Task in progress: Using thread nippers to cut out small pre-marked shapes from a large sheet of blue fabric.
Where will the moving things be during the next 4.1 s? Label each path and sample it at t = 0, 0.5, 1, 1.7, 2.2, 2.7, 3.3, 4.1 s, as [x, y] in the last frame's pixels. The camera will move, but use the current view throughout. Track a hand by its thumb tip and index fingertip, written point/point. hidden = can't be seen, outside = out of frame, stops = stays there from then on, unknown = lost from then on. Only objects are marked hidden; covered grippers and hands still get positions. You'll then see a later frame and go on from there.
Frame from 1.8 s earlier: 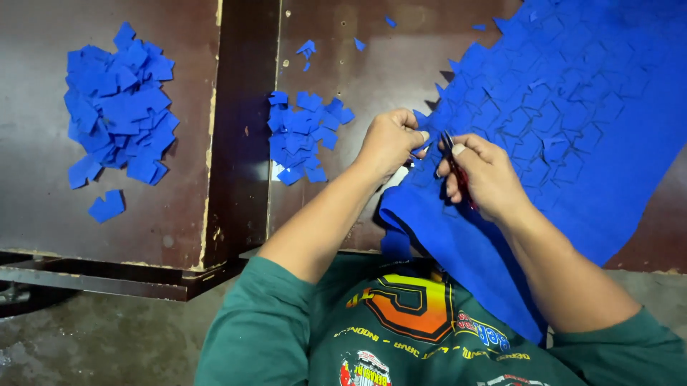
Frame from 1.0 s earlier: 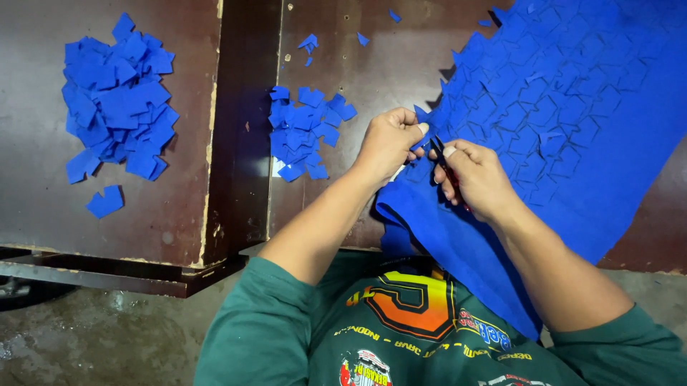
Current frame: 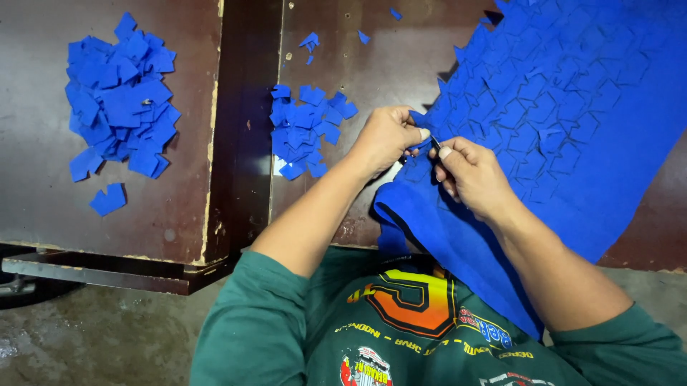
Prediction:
large blue fabric sheet: [543, 137] [541, 136] [541, 136] [538, 129] stops

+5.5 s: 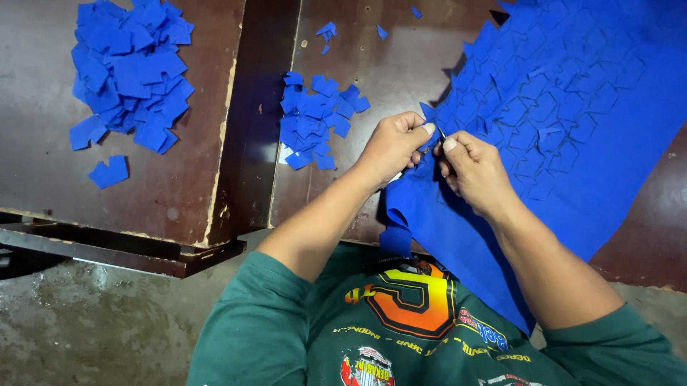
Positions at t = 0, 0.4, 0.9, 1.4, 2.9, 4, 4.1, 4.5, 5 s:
red-handled thread nippers: [443, 140] [442, 137] [440, 135] [440, 132] [435, 132] [441, 132] [442, 131] [440, 133] [466, 110]
small blue fabric cutout: hidden hidden hidden hidden hidden [407, 119] [409, 114] [398, 101] [412, 108]
left hand: [430, 132]/[432, 138] [428, 132]/[430, 138] [429, 132]/[431, 138] [429, 132]/[430, 140] [425, 140]/[428, 141] [416, 125]/[416, 119] [419, 121]/[419, 116] [404, 110]/[407, 113] [418, 115]/[419, 117]
right hand: [447, 140]/[436, 154] [447, 138]/[435, 152] [445, 136]/[435, 152] [447, 134]/[437, 150] [442, 135]/[432, 149] [449, 134]/[434, 143] [448, 134]/[435, 143] [447, 137]/[434, 146] [473, 110]/[454, 111]

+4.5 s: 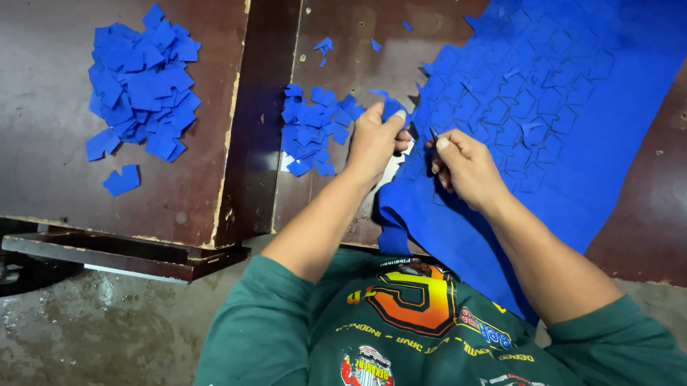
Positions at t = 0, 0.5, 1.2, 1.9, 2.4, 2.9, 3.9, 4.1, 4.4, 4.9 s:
red-handled thread nippers: [435, 137] [459, 115] [423, 138] [428, 134] stops
small blue fabric cutout: [393, 108] [407, 114] [402, 113] [408, 119] [409, 119] [413, 119] [411, 126] stops
left hand: [400, 117]/[403, 120] [413, 121]/[414, 123] [409, 118]/[408, 119] [411, 119]/[411, 124] [412, 120]/[412, 125] [416, 124]/[416, 128] [413, 128]/[414, 136] [410, 129]/[411, 138] [414, 130]/[413, 141] [415, 134]/[415, 142]
right hand: [441, 140]/[429, 149] [464, 114]/[447, 116] [430, 139]/[417, 150] [433, 135]/[419, 146] [432, 136]/[421, 147] [434, 134]/[422, 144] [434, 136]/[422, 150] stops

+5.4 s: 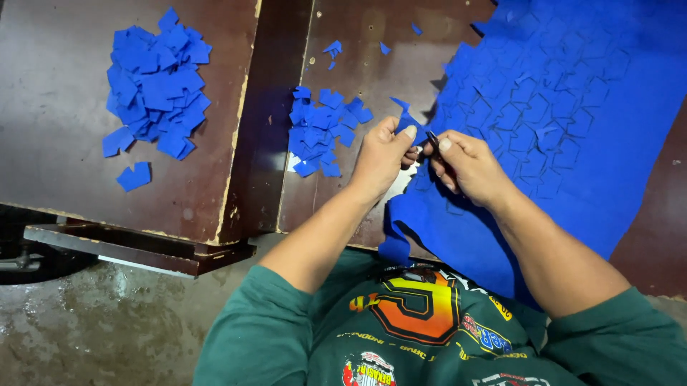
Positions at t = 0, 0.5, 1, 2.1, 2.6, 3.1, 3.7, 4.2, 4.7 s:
red-handled thread nippers: [434, 142] [434, 141] [456, 151] [541, 96] [530, 101] [503, 96] [500, 129] [497, 107] [497, 102]
small blue fabric cutout: [410, 125] [413, 128] [407, 94] [489, 95] [485, 92] [484, 85] stops
left hand: [413, 130]/[414, 138] [417, 132]/[417, 139] [408, 91]/[413, 95] [493, 98]/[491, 97] [491, 96]/[490, 97] [486, 86]/[487, 88] [485, 84]/[485, 93] stops
right hand: [441, 142]/[428, 155] [439, 141]/[429, 155] [458, 135]/[441, 142] [536, 101]/[531, 93] [534, 106]/[520, 95] [506, 103]/[496, 96] [501, 108]/[483, 105] [502, 107]/[485, 111] [501, 105]/[486, 111]

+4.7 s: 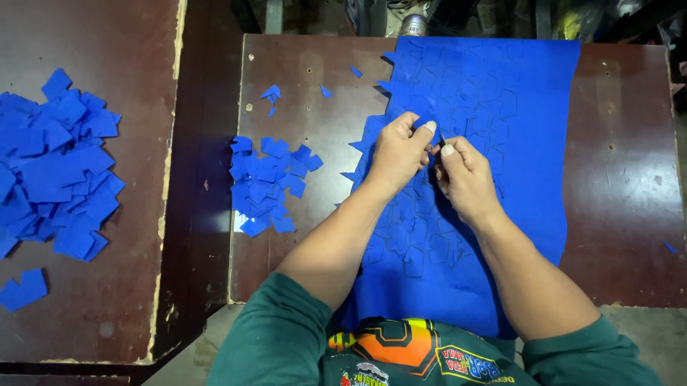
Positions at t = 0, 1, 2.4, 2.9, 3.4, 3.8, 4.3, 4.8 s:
red-handled thread nippers: [442, 144] [446, 141] [445, 159] [441, 158] [440, 146] stops
left hand: [431, 127]/[434, 136] [436, 133]/[436, 141] [423, 129]/[428, 123] [423, 127]/[425, 121] [424, 132]/[430, 128] stops
right hand: [446, 146]/[433, 152] [449, 144]/[436, 150] [450, 147]/[434, 138] [443, 150]/[426, 147] [445, 148]/[430, 151] stops

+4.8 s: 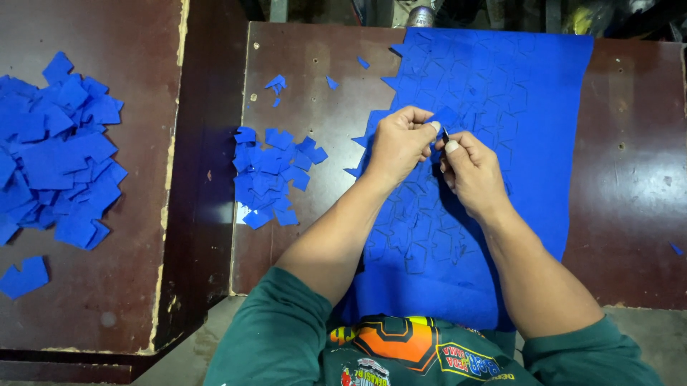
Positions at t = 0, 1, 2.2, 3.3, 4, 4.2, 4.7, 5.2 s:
red-handled thread nippers: [447, 138] [450, 142] [451, 137] [450, 138] [466, 142] [460, 142] [455, 154] [444, 142]
small blue fabric cutout: [444, 119] [438, 115] [442, 125] [444, 121] [445, 135] [438, 142] [427, 122] [431, 124]
left hand: [434, 128]/[437, 123] [432, 122]/[431, 117] [441, 125]/[439, 125] [443, 124]/[440, 130] [444, 136]/[446, 125] [433, 135]/[435, 128] [424, 120]/[422, 120] [430, 124]/[423, 114]
right hand: [450, 144]/[436, 147] [456, 144]/[440, 138] [456, 144]/[441, 150] [456, 142]/[443, 147] [446, 147]/[456, 132] [445, 147]/[452, 132] [458, 150]/[441, 133] [451, 148]/[435, 143]

